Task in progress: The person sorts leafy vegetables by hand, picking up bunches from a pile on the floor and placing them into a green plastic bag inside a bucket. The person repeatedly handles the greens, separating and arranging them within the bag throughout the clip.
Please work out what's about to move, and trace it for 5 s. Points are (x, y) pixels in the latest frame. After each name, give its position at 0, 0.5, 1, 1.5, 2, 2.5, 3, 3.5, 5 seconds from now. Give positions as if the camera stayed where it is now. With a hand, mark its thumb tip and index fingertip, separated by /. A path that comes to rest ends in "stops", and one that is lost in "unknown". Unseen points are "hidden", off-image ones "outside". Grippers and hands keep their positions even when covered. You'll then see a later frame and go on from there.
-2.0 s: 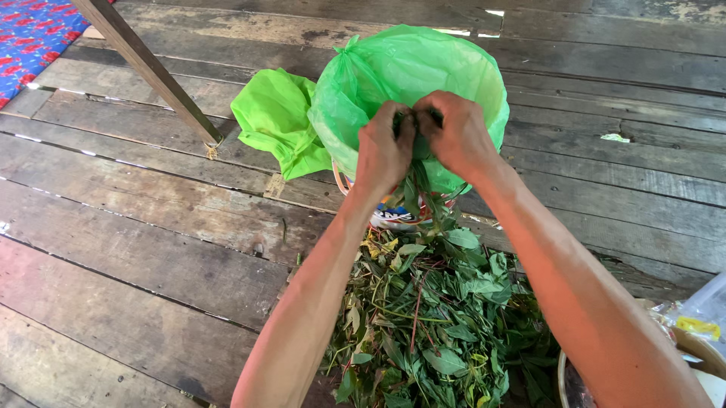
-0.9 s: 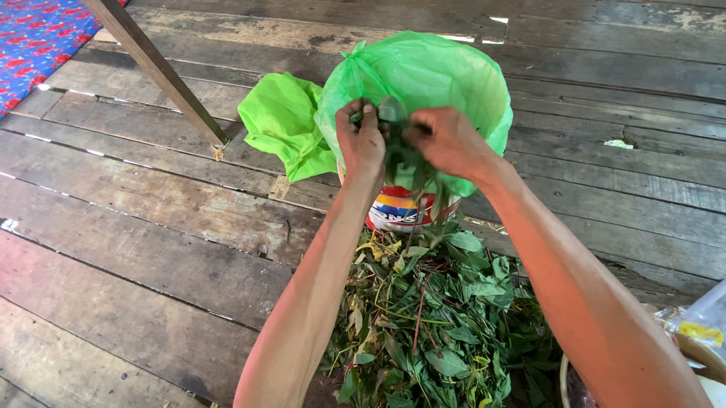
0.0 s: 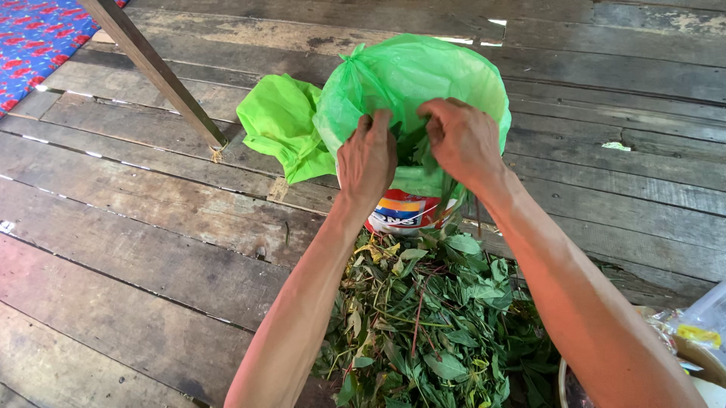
bunch of leafy greens: (413, 145) (426, 152) (425, 134) (410, 118) (414, 139) (416, 137) (410, 126) (398, 134) (393, 134)
left hand: (386, 134)/(385, 115) (402, 128)/(400, 121) (406, 125)/(396, 102) (400, 123)/(402, 111) (407, 131)/(408, 106) (410, 136)/(409, 122) (398, 132)/(400, 112) (375, 120)/(383, 117) (376, 93)/(382, 66)
right hand: (432, 120)/(424, 110) (423, 119)/(417, 112) (438, 99)/(430, 89) (422, 108)/(417, 81) (422, 133)/(424, 120) (422, 138)/(423, 124) (427, 129)/(408, 103) (445, 126)/(436, 113) (405, 114)/(394, 122)

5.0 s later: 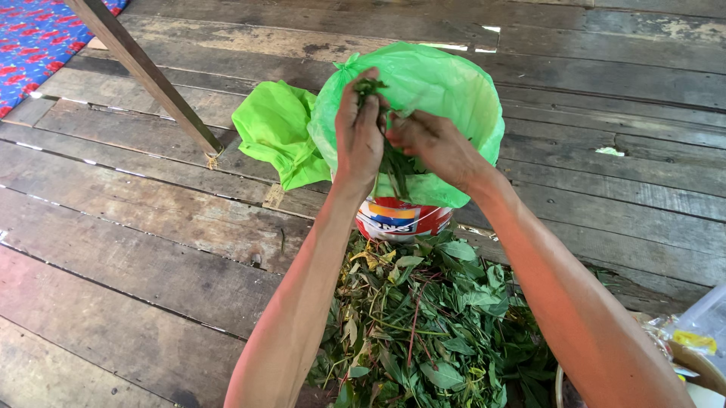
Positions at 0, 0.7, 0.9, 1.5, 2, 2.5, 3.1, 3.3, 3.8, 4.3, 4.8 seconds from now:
bunch of leafy greens: (389, 142) (410, 136) (408, 130) (403, 122) (417, 127) (414, 153) stops
bunch of leafy greens: hidden hidden hidden hidden hidden hidden hidden hidden (444, 224) (443, 219) (435, 208)
left hand: (372, 100)/(378, 73) (399, 141)/(395, 117) (401, 141)/(395, 121) (386, 124)/(382, 101) (406, 133)/(404, 121) (400, 129)/(399, 104) (428, 218)/(433, 195) (427, 261)/(433, 235) (434, 242)/(431, 208) (434, 232)/(432, 224) (435, 230)/(426, 181)
right hand: (401, 120)/(391, 128) (419, 118)/(412, 112) (417, 119)/(405, 107) (429, 114)/(425, 110) (424, 110)/(419, 110) (421, 118)/(420, 100) (449, 217)/(443, 193) (458, 253)/(453, 232) (456, 234)/(456, 215) (453, 231)/(455, 217) (445, 209)/(456, 204)

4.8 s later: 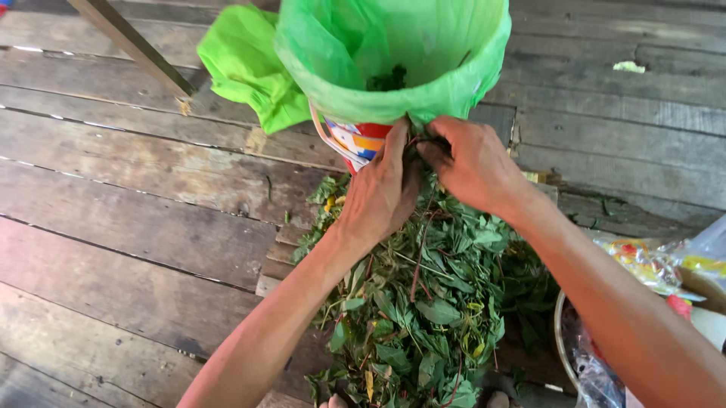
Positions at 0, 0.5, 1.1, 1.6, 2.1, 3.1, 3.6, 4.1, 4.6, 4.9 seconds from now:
bunch of leafy greens: (414, 147) (396, 161) (386, 94) (389, 102) (373, 87) (364, 88) (394, 63) (376, 91) (365, 67) (368, 85)
left hand: (415, 172)/(401, 115) (384, 130)/(382, 113) (375, 66)/(371, 60) (385, 70)/(377, 74) (354, 31)/(363, 36) (320, 16)/(341, 14) (373, 65)/(379, 60) (380, 98)/(379, 71) (325, 26)/(336, 6) (312, 30)/(320, 12)
right hand: (426, 149)/(438, 142) (412, 128)/(400, 109) (402, 82)/(386, 58) (400, 75)/(403, 73) (411, 64)/outside (368, 107)/(364, 76) (412, 41)/(402, 28) (395, 88)/(382, 75) (425, 60)/outside (395, 88)/(385, 71)

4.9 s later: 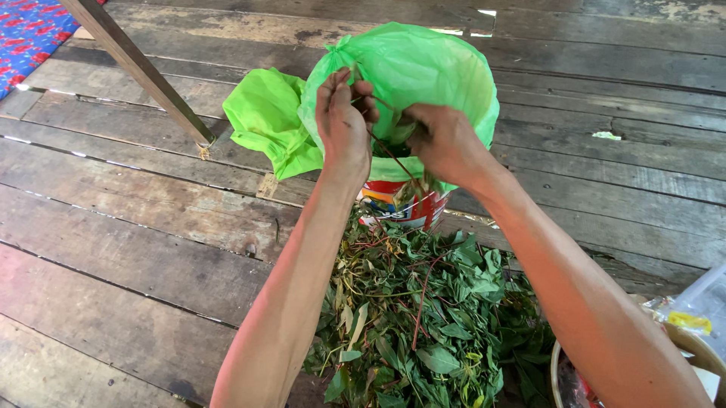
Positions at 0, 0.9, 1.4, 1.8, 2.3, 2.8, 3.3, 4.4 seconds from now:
bunch of leafy greens: (391, 134) (431, 99) (434, 108) (425, 111) (405, 123) (391, 112) (403, 107) (414, 113)
left hand: (345, 87)/(353, 73) (348, 68)/(357, 57) (400, 131)/(379, 78) (410, 144)/(405, 103) (386, 114)/(385, 89) (381, 96)/(378, 93) (398, 108)/(385, 108) (416, 125)/(413, 109)
right hand: (416, 138)/(407, 122) (439, 101)/(430, 91) (437, 107)/(425, 96) (431, 109)/(418, 98) (419, 141)/(431, 92) (406, 126)/(411, 115) (413, 121)/(413, 109) (421, 93)/(412, 98)

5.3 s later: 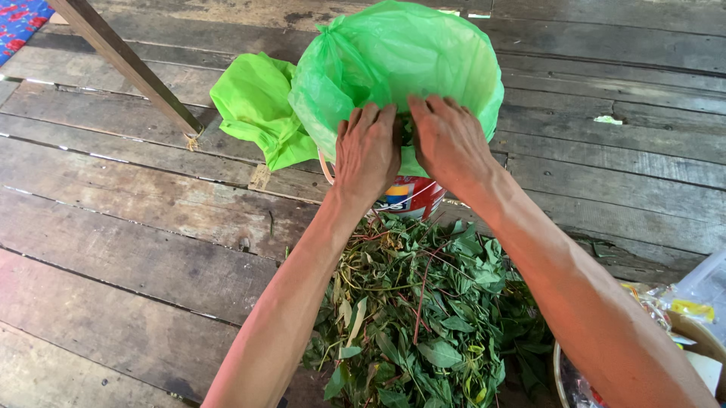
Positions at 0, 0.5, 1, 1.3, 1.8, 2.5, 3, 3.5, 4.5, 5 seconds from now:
bunch of leafy greens: hidden hidden (477, 237) (477, 249) (489, 243) (439, 166) (420, 173) (419, 148) (401, 144) (390, 129)
left hand: (388, 139)/(392, 113) (422, 198)/(432, 180) (461, 285)/(478, 245) (460, 260)/(463, 252) (479, 246)/(488, 213) (429, 179)/(433, 126) (402, 142)/(396, 133) (406, 124)/(403, 110) (377, 104)/(380, 94) (361, 100)/(364, 91)
right hand: (424, 132)/(413, 95) (451, 143)/(449, 131) (490, 274)/(487, 237) (477, 273)/(480, 253) (495, 234)/(502, 234) (459, 165)/(462, 148) (443, 136)/(429, 125) (437, 103)/(434, 94) (426, 110)/(429, 104) (418, 110)/(415, 106)

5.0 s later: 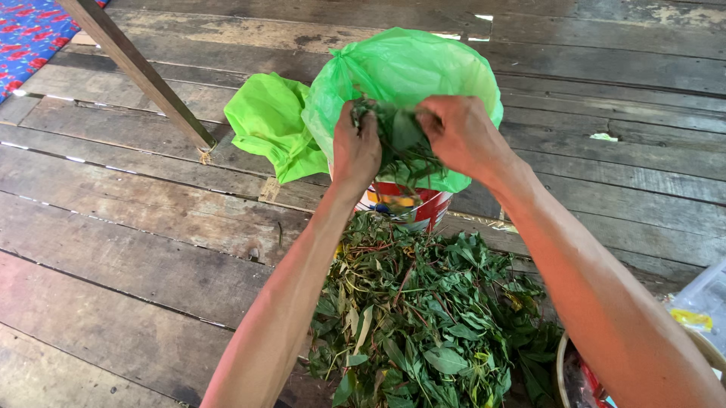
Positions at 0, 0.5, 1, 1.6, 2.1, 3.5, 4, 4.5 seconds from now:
bunch of leafy greens: (397, 138) (398, 131) (404, 139) (404, 142) (405, 147) (407, 145) (398, 137) (412, 143)
left hand: (371, 111)/(373, 103) (396, 118)/(393, 113) (397, 124)/(393, 126) (396, 130)/(392, 124) (396, 133)/(393, 118) (400, 132)/(396, 128) (396, 125)/(390, 113) (404, 140)/(409, 118)
right hand: (424, 120)/(421, 117) (409, 110)/(412, 105) (413, 131)/(410, 118) (417, 135)/(399, 105) (426, 134)/(422, 124) (428, 135)/(425, 129) (415, 140)/(401, 104) (421, 135)/(423, 124)

